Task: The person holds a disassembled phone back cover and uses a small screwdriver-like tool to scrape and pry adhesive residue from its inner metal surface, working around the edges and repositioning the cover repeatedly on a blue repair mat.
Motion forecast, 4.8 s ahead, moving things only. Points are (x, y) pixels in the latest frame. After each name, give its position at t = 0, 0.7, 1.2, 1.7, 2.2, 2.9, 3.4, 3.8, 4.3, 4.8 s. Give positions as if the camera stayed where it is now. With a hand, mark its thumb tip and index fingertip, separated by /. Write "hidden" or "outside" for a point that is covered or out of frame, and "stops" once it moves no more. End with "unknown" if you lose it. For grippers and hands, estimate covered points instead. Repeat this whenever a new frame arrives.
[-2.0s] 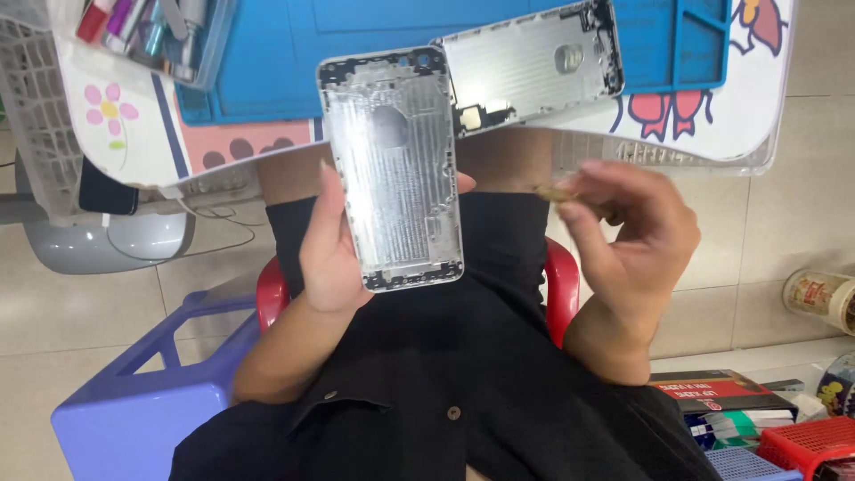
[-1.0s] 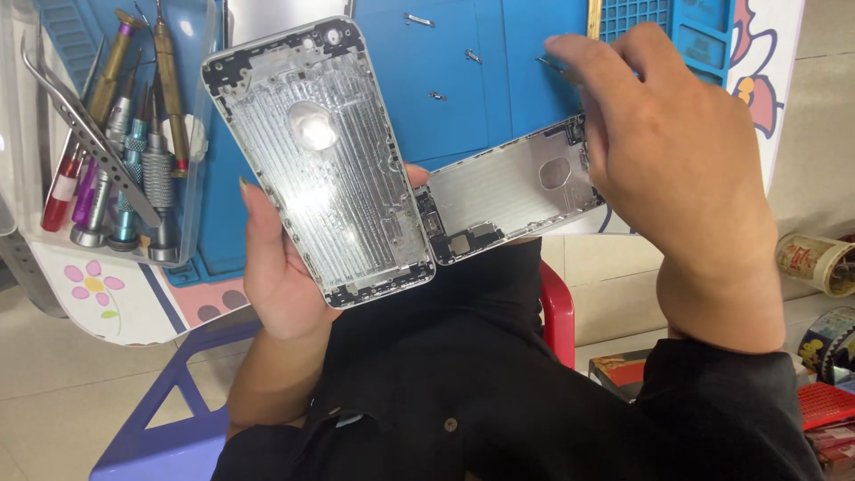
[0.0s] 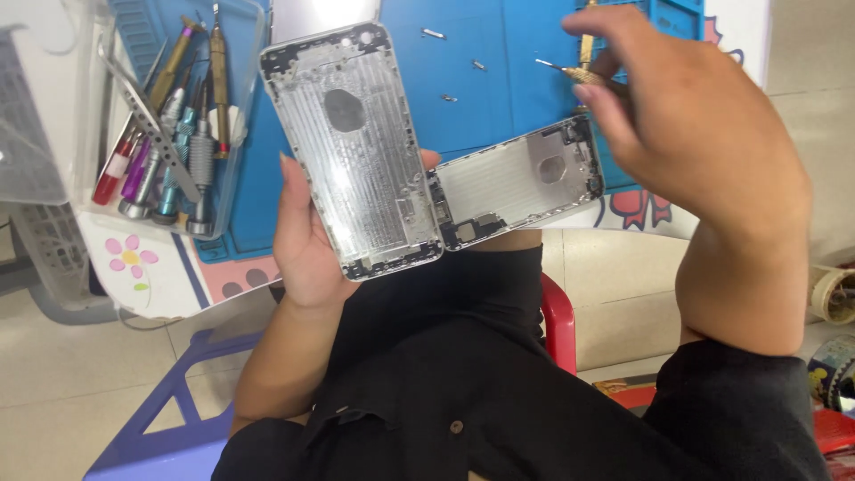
empty silver phone back cover: (353, 152) (367, 157) (364, 156) (364, 157) (367, 157) (371, 154) (364, 153) (363, 151) (365, 153) (357, 143)
small brass screwdriver: (590, 79) (375, 252) (369, 252) (363, 249) (356, 247) (372, 243) (361, 244) (379, 238) (403, 220) (559, 71)
left hand: (281, 154)/(388, 124) (293, 164)/(395, 142) (287, 164)/(388, 132) (284, 160)/(388, 138) (292, 159)/(391, 144) (300, 157)/(391, 136) (291, 155)/(391, 138) (291, 154)/(387, 132) (294, 154)/(390, 137) (288, 146)/(395, 123)
right hand: (585, 89)/(580, 32) (393, 262)/(379, 242) (387, 264)/(374, 244) (387, 256)/(363, 237) (388, 256)/(347, 232) (398, 256)/(354, 219) (391, 257)/(352, 227) (406, 251)/(374, 215) (430, 218)/(403, 183) (568, 97)/(557, 77)

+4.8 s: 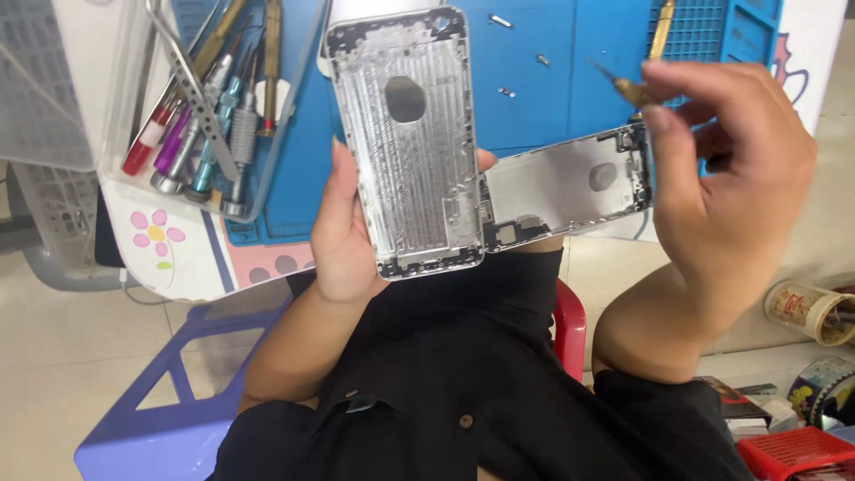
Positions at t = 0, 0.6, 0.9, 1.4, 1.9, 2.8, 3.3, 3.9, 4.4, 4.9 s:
empty silver phone back cover: (407, 144) (399, 136) (393, 137) (398, 145) (393, 145) (409, 150) (421, 166) (182, 91) (169, 55) (150, 62)
small brass screwdriver: (639, 94) (645, 73) (644, 76) (643, 79) (641, 82) (392, 248) (513, 248) (484, 277) (493, 298) (533, 327)
left hand: (334, 140)/(450, 126) (331, 121)/(431, 103) (326, 123)/(424, 96) (325, 128)/(428, 102) (320, 131)/(430, 108) (332, 148)/(434, 127) (368, 173)/(442, 141) (147, 82)/(101, 7) (134, 63)/(78, 13) (498, 420)/(510, 400)
right hand: (642, 122)/(637, 100) (662, 81)/(654, 54) (646, 101)/(632, 49) (644, 104)/(633, 30) (637, 94)/(651, 41) (405, 259)/(400, 236) (475, 268)/(472, 239) (460, 289)/(454, 275) (462, 313)/(462, 295) (496, 346)/(498, 336)

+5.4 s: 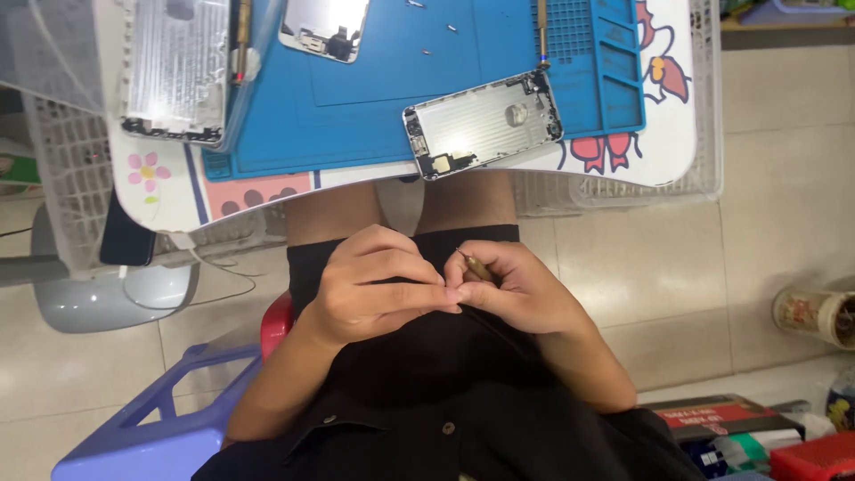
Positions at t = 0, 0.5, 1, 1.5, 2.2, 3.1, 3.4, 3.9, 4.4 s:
silver phone back cover with black components: (482, 124) (482, 124) (482, 124) (482, 124) (482, 124) (464, 121) (475, 122) stops
small brass screwdriver: (478, 269) (489, 252) (477, 235) (462, 101) (446, 104) (495, 89) (582, 76) (569, 83) (561, 85)
left hand: (457, 310)/(455, 294) (431, 267)/(431, 254) (420, 241)/(417, 222) (420, 136)/(404, 76) (417, 121)/(409, 95) (414, 106)/(410, 101) (410, 94)/(413, 86) (414, 101)/(416, 94) (415, 103)/(415, 94)
right hand: (455, 293)/(457, 293) (454, 262)/(453, 255) (451, 238)/(448, 224) (448, 110)/(449, 97) (438, 107)/(442, 97) (463, 97)/(471, 88) (538, 91)/(555, 67) (533, 92)/(566, 58) (524, 94)/(554, 60)

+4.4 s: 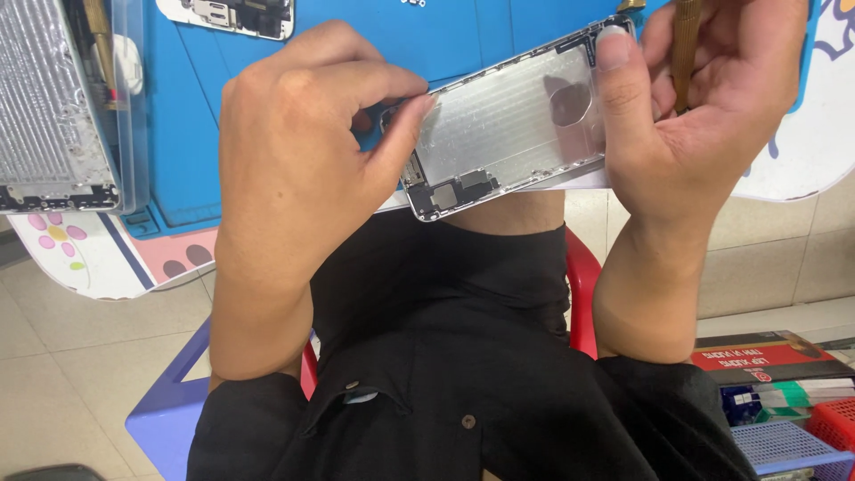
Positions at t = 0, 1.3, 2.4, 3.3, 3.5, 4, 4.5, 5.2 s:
silver phone back cover with black components: (516, 120) (513, 125) (519, 133) (525, 160) (527, 157) (527, 154) (507, 128) (507, 128)
small brass screwdriver: (685, 47) (693, 37) outside (706, 14) (696, 16) (715, 27) (619, 250) (548, 374)
left hand: (422, 100)/(420, 87) (401, 79)/(393, 52) (399, 102)/(404, 66) (413, 135)/(412, 96) (414, 134)/(416, 95) (409, 140)/(413, 107) (457, 326)/(429, 292) (449, 449)/(417, 439)
right hand: (613, 57)/outside (633, 31)/outside outside (708, 24)/outside (697, 26)/outside (710, 33)/outside (674, 252)/(729, 221) (591, 386)/(644, 326)

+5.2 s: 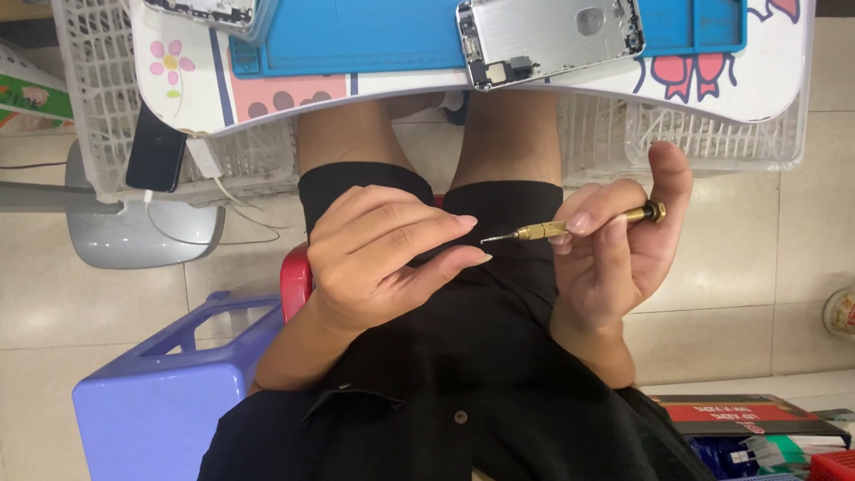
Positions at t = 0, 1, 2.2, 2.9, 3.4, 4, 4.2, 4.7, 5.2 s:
silver phone back cover with black components: (550, 35) (550, 35) (550, 35) (550, 35) (550, 35) (550, 35) (550, 35) (553, 44) (554, 54)
small brass screwdriver: (574, 226) (572, 244) (566, 241) (567, 248) (570, 245) (621, 174) (618, 130) (586, 42) (556, 63)
left hand: (488, 254)/(462, 221) (473, 258)/(450, 244) (479, 272)/(453, 252) (486, 277)/(450, 237) (473, 275)/(444, 228) (453, 32)/(458, 6) (485, 15)/outside outside (490, 10)/outside
right hand: (617, 218)/(659, 153) (615, 254)/(665, 183) (608, 246)/(660, 172) (609, 251)/(661, 179) (617, 250)/(631, 207) (709, 152)/(655, 158) (679, 107)/(661, 122) (607, 48)/(596, 34) (539, 52)/(549, 29)

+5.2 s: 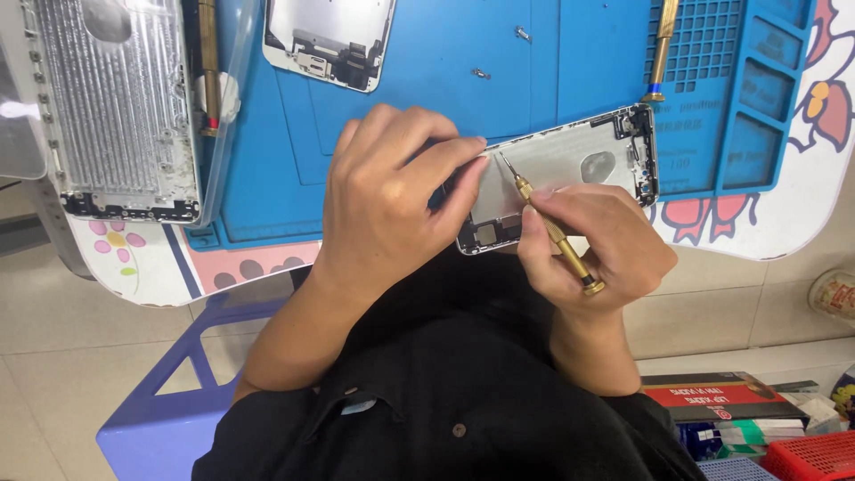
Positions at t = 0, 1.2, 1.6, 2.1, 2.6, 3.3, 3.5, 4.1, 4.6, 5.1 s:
small brass screwdriver: (552, 227) (543, 218) (541, 220) (541, 235) (535, 234) (522, 233) (525, 227) (526, 229) stops
left hand: (481, 162)/(475, 144) (480, 152)/(477, 144) (486, 153)/(480, 150) (493, 163)/(481, 159) (484, 160)/(474, 160) (484, 156)/(474, 156) (485, 154)/(475, 154) (485, 157)/(475, 157) (485, 155)/(475, 155) (486, 164)/(476, 164)
right hand: (535, 203)/(547, 190) (523, 197)/(536, 191) (517, 206)/(540, 213) (526, 219)/(544, 230) (530, 231)/(553, 231) (513, 239)/(545, 229) (521, 239)/(540, 230) (515, 238)/(541, 231) (517, 240)/(536, 232) (523, 239)/(547, 237)

